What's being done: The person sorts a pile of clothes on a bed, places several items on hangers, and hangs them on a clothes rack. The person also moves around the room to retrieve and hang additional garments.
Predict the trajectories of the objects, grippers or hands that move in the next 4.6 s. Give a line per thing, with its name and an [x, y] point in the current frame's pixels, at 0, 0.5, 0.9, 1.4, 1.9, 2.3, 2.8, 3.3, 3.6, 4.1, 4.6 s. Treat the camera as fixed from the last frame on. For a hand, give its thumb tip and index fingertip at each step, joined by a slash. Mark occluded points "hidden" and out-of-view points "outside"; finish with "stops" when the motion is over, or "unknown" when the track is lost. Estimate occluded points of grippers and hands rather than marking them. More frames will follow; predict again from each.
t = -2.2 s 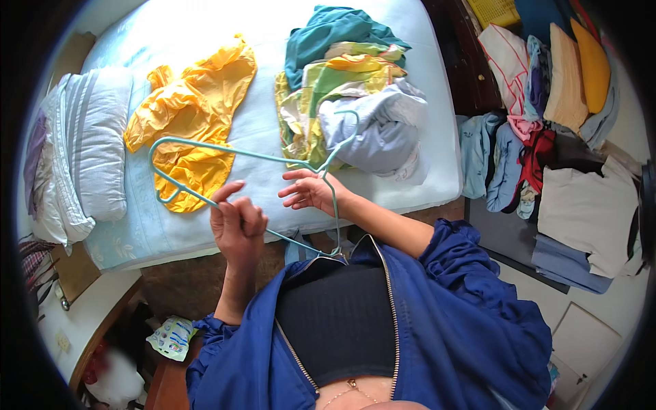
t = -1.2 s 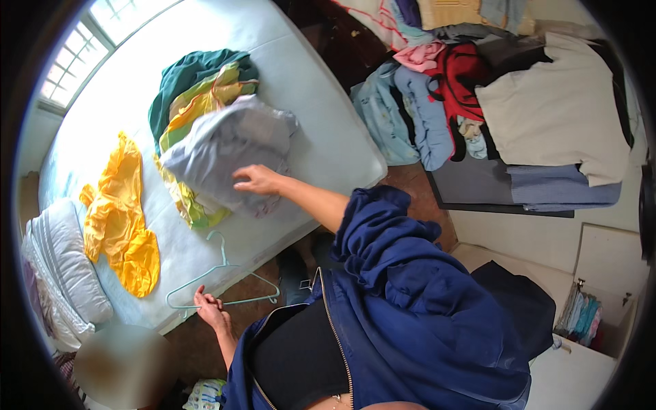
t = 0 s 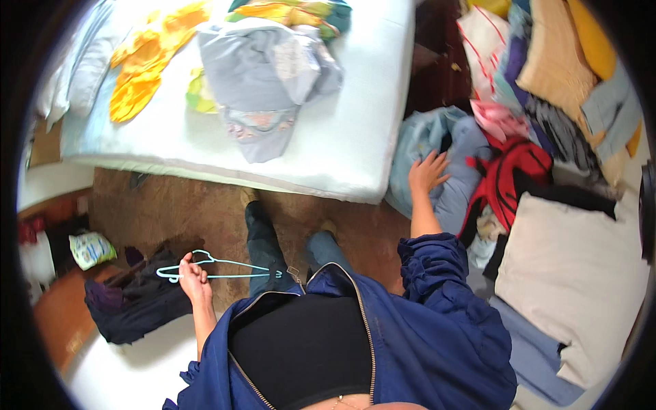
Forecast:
light teal clothes hanger: [217, 269] [217, 257] [209, 248] [157, 219] [152, 138] [157, 99] stops
gray pants with yellow star: [613, 113] [613, 113] [613, 113] [613, 113] [613, 113] [613, 113] [610, 74] [344, 172] [348, 166] stops
pale blue embroidered bedding: [264, 82] [264, 82] [264, 82] [264, 82] [264, 82] [264, 82] [264, 82] [269, 70] [263, 70] [300, 39] [315, 45]
left hand: [180, 259]/[188, 253] [185, 247]/[190, 243] [181, 233]/[185, 229] [138, 200]/[143, 195] [155, 97]/[153, 93] [222, 145]/[225, 142] [237, 151]/[232, 148] [245, 100]/[218, 90] [238, 92]/[222, 79] [298, 57]/[292, 64] [257, 117]/[265, 125]
right hand: [419, 162]/[435, 155] [340, 195]/[336, 180] [434, 182]/[440, 165] [314, 192]/[313, 182] [334, 192]/[337, 181] [604, 131]/[609, 134] [596, 89]/[605, 94] [382, 164]/[379, 139] [435, 174]/[443, 154] [300, 94]/[338, 60] [334, 57]/[338, 55]

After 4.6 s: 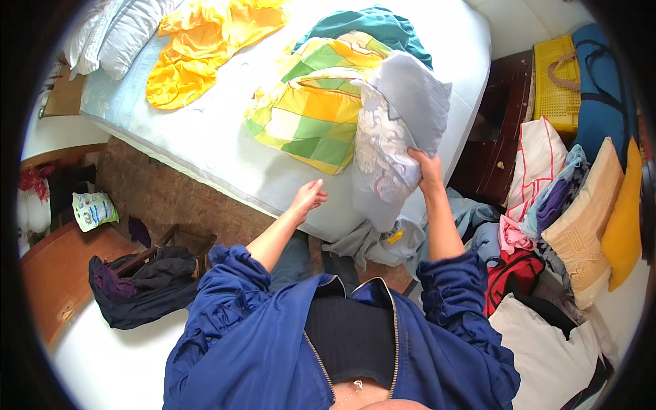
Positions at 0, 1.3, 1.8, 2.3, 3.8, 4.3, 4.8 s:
pale blue embroidered bedding: [400, 128] hidden [632, 217] hidden hidden hidden hidden
yellow-green checked and teal bedding bundle: [323, 92] [323, 92] [323, 92] [338, 86] [331, 150] [315, 142] [455, 121]
left hand: [321, 177]/[323, 181] [330, 127]/[343, 120] [330, 159]/[318, 162] [298, 140]/[291, 144] [290, 174]/[300, 176] [270, 187]/[287, 182] [292, 148]/[313, 148]

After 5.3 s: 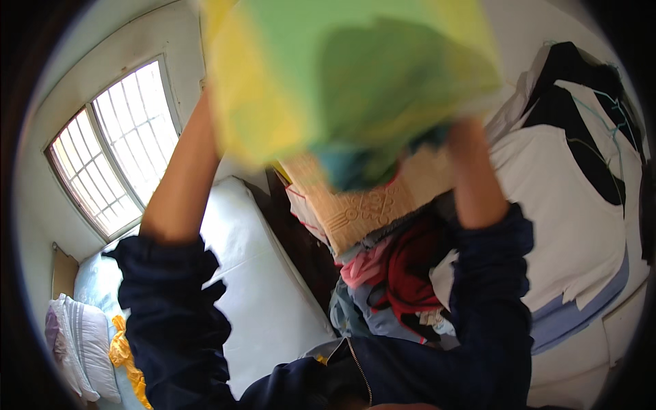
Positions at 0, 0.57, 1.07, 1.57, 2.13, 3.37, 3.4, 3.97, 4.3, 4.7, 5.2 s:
gray pants with yellow star: [323, 354] [323, 354] [323, 354] [323, 354] [323, 368] outside outside outside outside [214, 401] [197, 390]
yellow-green checked and teal bedding bundle: [354, 82] [396, 53] [400, 73] hidden hidden [383, 55] stops
left hand: [247, 3]/[273, 18] [407, 44]/[398, 24] [403, 70]/[398, 49] [272, 356]/[264, 343] outside outside/[224, 404] outside/[222, 405] outside/[242, 409] outside outside [191, 403]/[194, 403]
right hand: [427, 20]/[405, 16] [438, 24]/[443, 13] [419, 58]/[418, 52] [400, 202]/[400, 182] [323, 360]/[313, 345] [213, 403]/[211, 398] [211, 402]/[209, 398] [241, 408]/[241, 401] [226, 392]/[228, 393] [210, 391]/[209, 386] [191, 381]/[186, 364]

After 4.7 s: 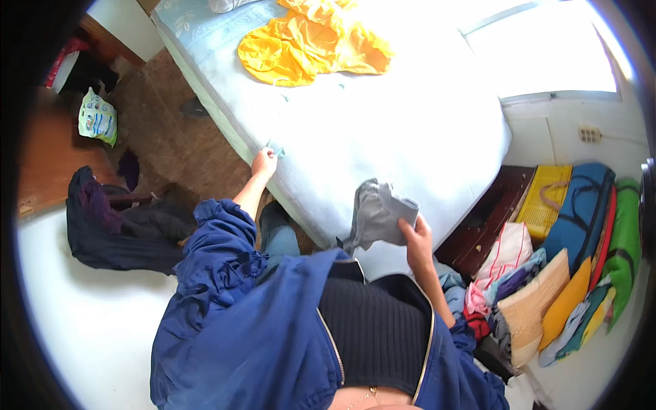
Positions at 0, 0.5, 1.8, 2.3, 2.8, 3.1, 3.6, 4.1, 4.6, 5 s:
light teal clothes hanger: [292, 115] [310, 109] [432, 245] [433, 315] [506, 371] [487, 382] [523, 389] outside [477, 405] [455, 397]
gray pants with yellow star: [377, 217] [357, 164] [410, 221] [468, 294] [504, 328] [497, 327] [474, 392] [470, 396] [478, 383] [469, 380]
left hand: [274, 156]/[270, 152] [290, 125]/[290, 127] [410, 218]/[417, 219] [525, 300]/[531, 296] [548, 283]/[543, 273] [554, 299]/[552, 283] [474, 394]/[503, 390] [480, 387]/[481, 375] [496, 383]/[493, 375] [470, 382]/[474, 372]
right hand: [402, 220]/[400, 211] [378, 164]/[396, 152] [430, 224]/[430, 213] [443, 300]/[442, 298] [522, 364]/[519, 364] [503, 363]/[500, 362] [515, 390]/[513, 383] outside/[504, 406] outside/[478, 408] [456, 404]/[457, 400]

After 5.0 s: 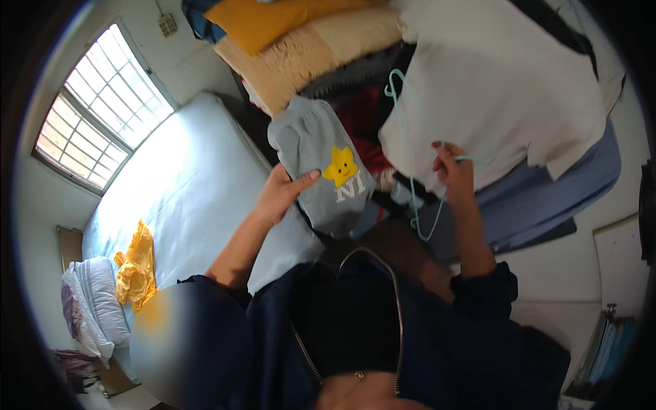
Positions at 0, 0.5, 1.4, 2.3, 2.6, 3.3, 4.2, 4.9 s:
light teal clothes hanger: [422, 154] [466, 189] [611, 119] [613, 115] [618, 118] [609, 155] [252, 212] [195, 280]
gray pants with yellow star: [326, 166] [305, 176] [496, 44] [482, 82] [495, 89] [505, 98] stops
left hand: [316, 173]/[317, 158] [302, 178]/[309, 171] outside [509, 38]/[507, 34] [566, 66]/[549, 57] [458, 100]/[468, 83] [240, 349]/[235, 344] [218, 380]/[217, 378]
right hand: [441, 148]/[435, 146] [488, 198]/[480, 195] [605, 110]/[606, 106] [602, 109]/[606, 102] [606, 109]/[606, 103] [611, 134]/[608, 125] [242, 219]/[251, 214] [196, 283]/[204, 283]

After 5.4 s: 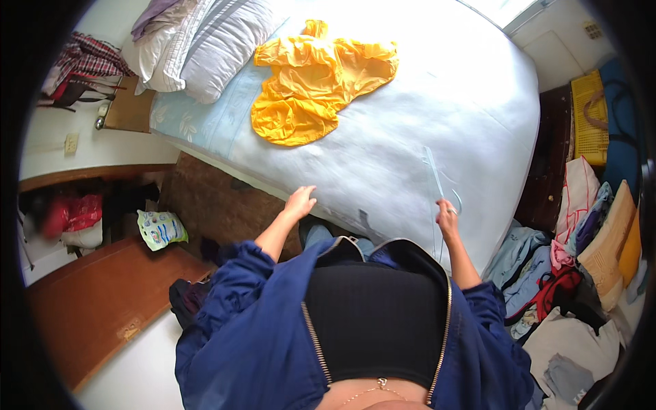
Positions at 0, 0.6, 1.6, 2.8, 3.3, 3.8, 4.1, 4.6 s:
light teal clothes hanger: [439, 200] [410, 216] [501, 205] [627, 314] [641, 259] [636, 134] hidden [153, 188]
yellow hooded jacket: [316, 84] [314, 83] [384, 200] [486, 174] [488, 198] [490, 233] [266, 185] [165, 181]
left hand: [315, 200]/[313, 187] [314, 141]/[313, 141] [392, 163]/[404, 161] [389, 52]/[382, 34] [355, 247]/[374, 216] [387, 308]/[413, 279] [185, 209]/[197, 178] [110, 165]/[114, 152]
right hand: [442, 200]/[437, 203] [406, 220]/[404, 222] [499, 261]/[512, 242] unknown

